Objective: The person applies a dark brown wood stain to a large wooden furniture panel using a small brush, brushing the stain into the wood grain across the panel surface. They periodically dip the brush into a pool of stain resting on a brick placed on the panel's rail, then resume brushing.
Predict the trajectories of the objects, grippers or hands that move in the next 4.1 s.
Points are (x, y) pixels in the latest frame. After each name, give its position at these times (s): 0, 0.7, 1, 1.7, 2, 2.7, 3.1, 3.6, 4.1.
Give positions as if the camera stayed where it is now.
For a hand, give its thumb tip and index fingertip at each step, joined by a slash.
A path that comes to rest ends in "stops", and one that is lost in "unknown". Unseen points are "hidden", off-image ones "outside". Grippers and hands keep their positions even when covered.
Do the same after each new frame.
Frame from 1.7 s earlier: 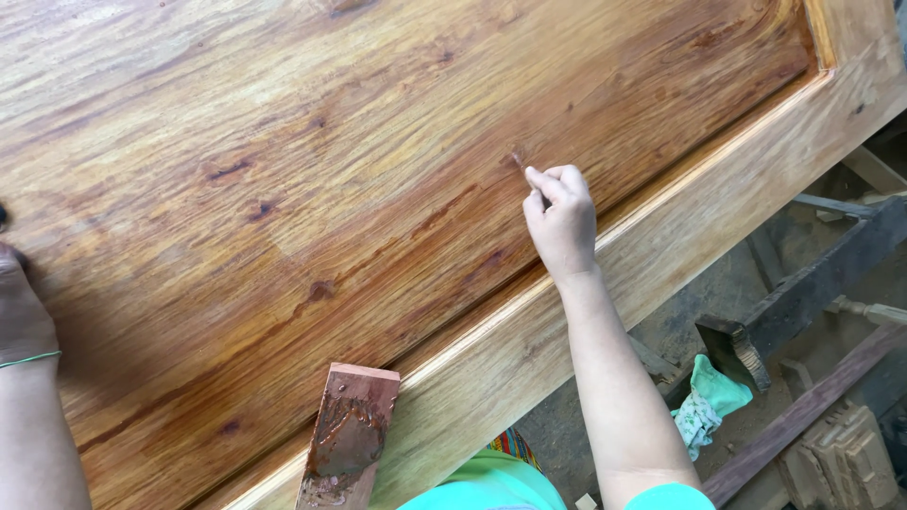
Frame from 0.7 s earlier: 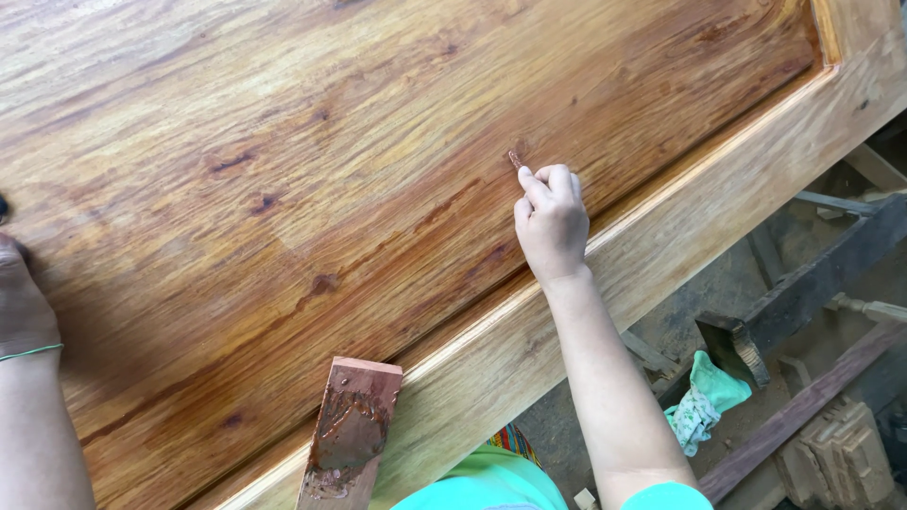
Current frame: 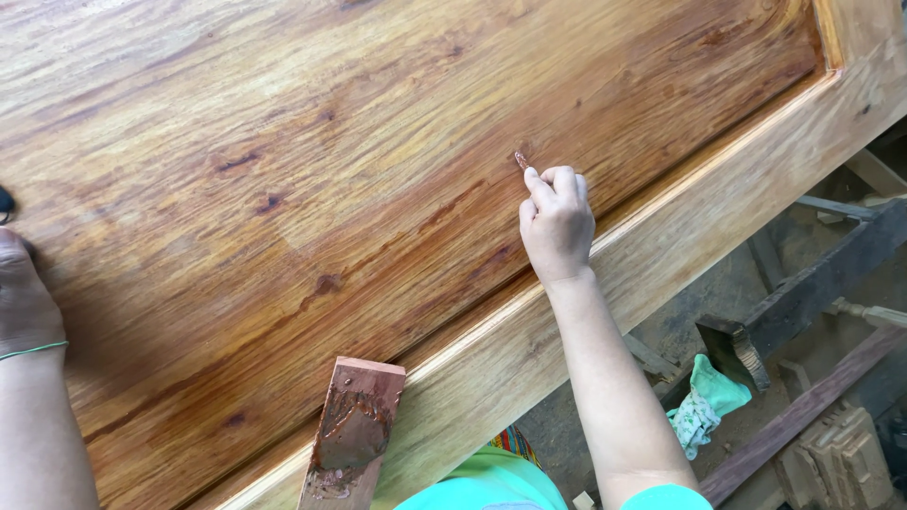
small thin stain brush: (526, 167) (525, 165) (529, 170) (524, 171) (518, 170) (513, 177) (493, 292) (386, 410) (410, 422)
left hand: outside/(28, 223) outside/(27, 210) outside/(26, 228) outside/(24, 211) outside/(34, 214) outside/(38, 221) outside/(26, 227) outside outside
right hand: (539, 188)/(528, 173) (537, 187)/(526, 168) (539, 189)/(528, 170) (534, 191)/(526, 172) (532, 191)/(524, 170) (523, 194)/(515, 174) (475, 294)/(463, 270) (420, 428)/(396, 413) (434, 422)/(407, 417)

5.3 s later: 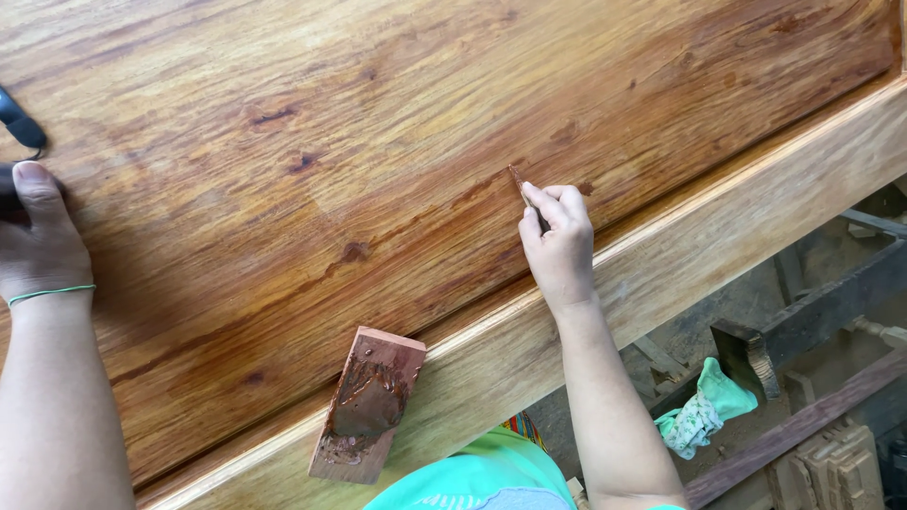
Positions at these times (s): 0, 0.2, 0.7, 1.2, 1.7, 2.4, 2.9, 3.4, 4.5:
small thin stain brush: (526, 197) (515, 198) (523, 192) (521, 191) (515, 195) (452, 307) (398, 370) (496, 287) (523, 193)
left hand: (22, 163)/(53, 191) (20, 163)/(52, 191) (22, 164)/(54, 195) (25, 166)/(53, 191) (20, 164)/(59, 197) (27, 162)/(38, 183) (28, 157)/(19, 174) (30, 158)/(30, 174) (22, 162)/(50, 187)
right hand: (530, 210)/(526, 184) (525, 216)/(518, 192) (530, 210)/(521, 187) (529, 210)/(521, 187) (522, 214)/(517, 189) (469, 319)/(441, 304) (428, 388)/(407, 372) (488, 301)/(471, 281) (525, 206)/(521, 182)

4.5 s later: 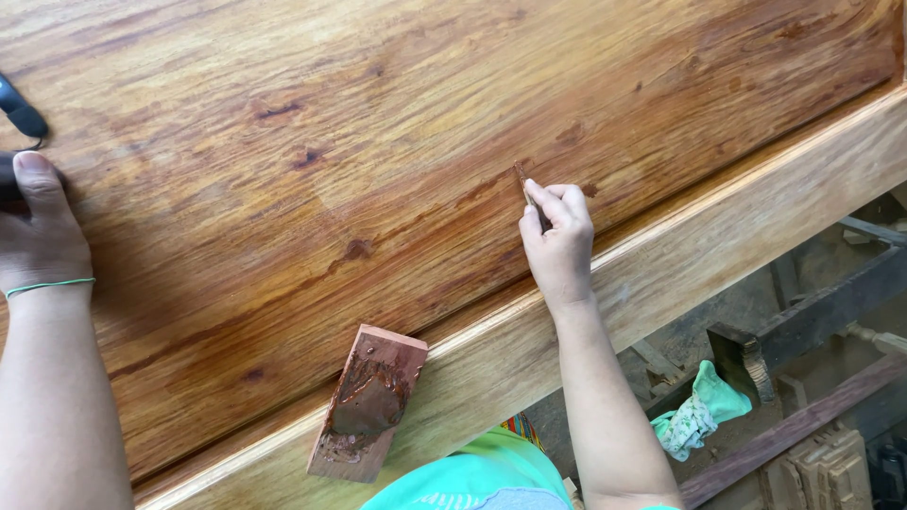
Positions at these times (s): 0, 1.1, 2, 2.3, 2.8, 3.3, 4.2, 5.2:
small thin stain brush: (529, 194) (504, 207) (495, 211) (501, 209) (487, 210) (480, 214) (555, 193) (558, 187)
left hand: (22, 155)/(49, 181) (17, 156)/(46, 169) (22, 155)/(47, 162) (23, 158)/(57, 183) (17, 156)/(43, 132) (15, 154)/(47, 141) (19, 159)/(46, 165) (14, 161)/(53, 162)
right hand: (530, 207)/(527, 183) (511, 219)/(504, 196) (502, 225)/(494, 202) (504, 223)/(499, 199) (495, 229)/(486, 207) (488, 232)/(480, 211) (555, 205)/(555, 180) (560, 198)/(558, 176)

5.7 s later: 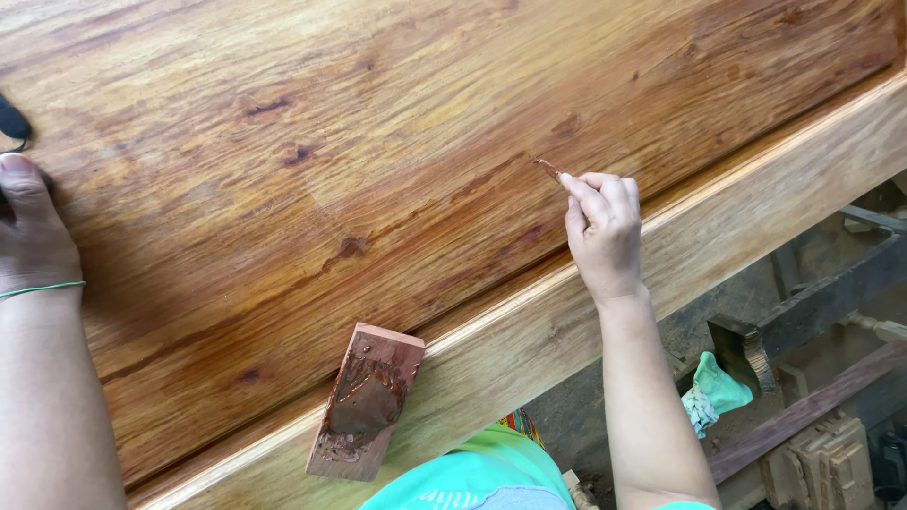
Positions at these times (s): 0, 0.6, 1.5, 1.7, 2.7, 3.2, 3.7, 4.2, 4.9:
small thin stain brush: (560, 177) (585, 170) (583, 172) (582, 163) (555, 188) (542, 187) (537, 192) (551, 183) (479, 360)
left hand: (2, 158)/(40, 170) outside/(46, 180) outside/(47, 190) outside/(43, 170) outside/(39, 165) outside/(37, 158) outside/(32, 151) outside/(35, 163) outside
right hand: (574, 192)/(562, 173) (577, 163)/(559, 163) (577, 168)/(559, 165) (585, 160)/(567, 155) (557, 196)/(557, 175) (543, 196)/(542, 176) (540, 200)/(539, 180) (550, 192)/(547, 174) (466, 341)/(451, 315)

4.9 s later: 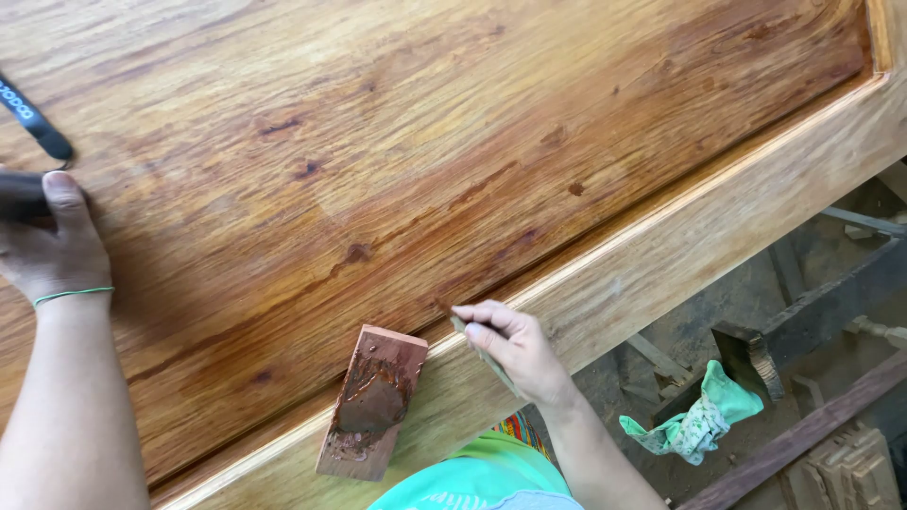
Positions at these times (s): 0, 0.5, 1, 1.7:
small thin stain brush: (482, 351) (459, 405) (422, 407) (437, 446)
left hand: (56, 174)/(31, 184) (65, 178)/(21, 182) (60, 170)/outside (68, 166)/outside
right hand: (469, 334)/(455, 310) (460, 417)/(444, 398) (443, 428)/(427, 408) (440, 462)/(426, 438)

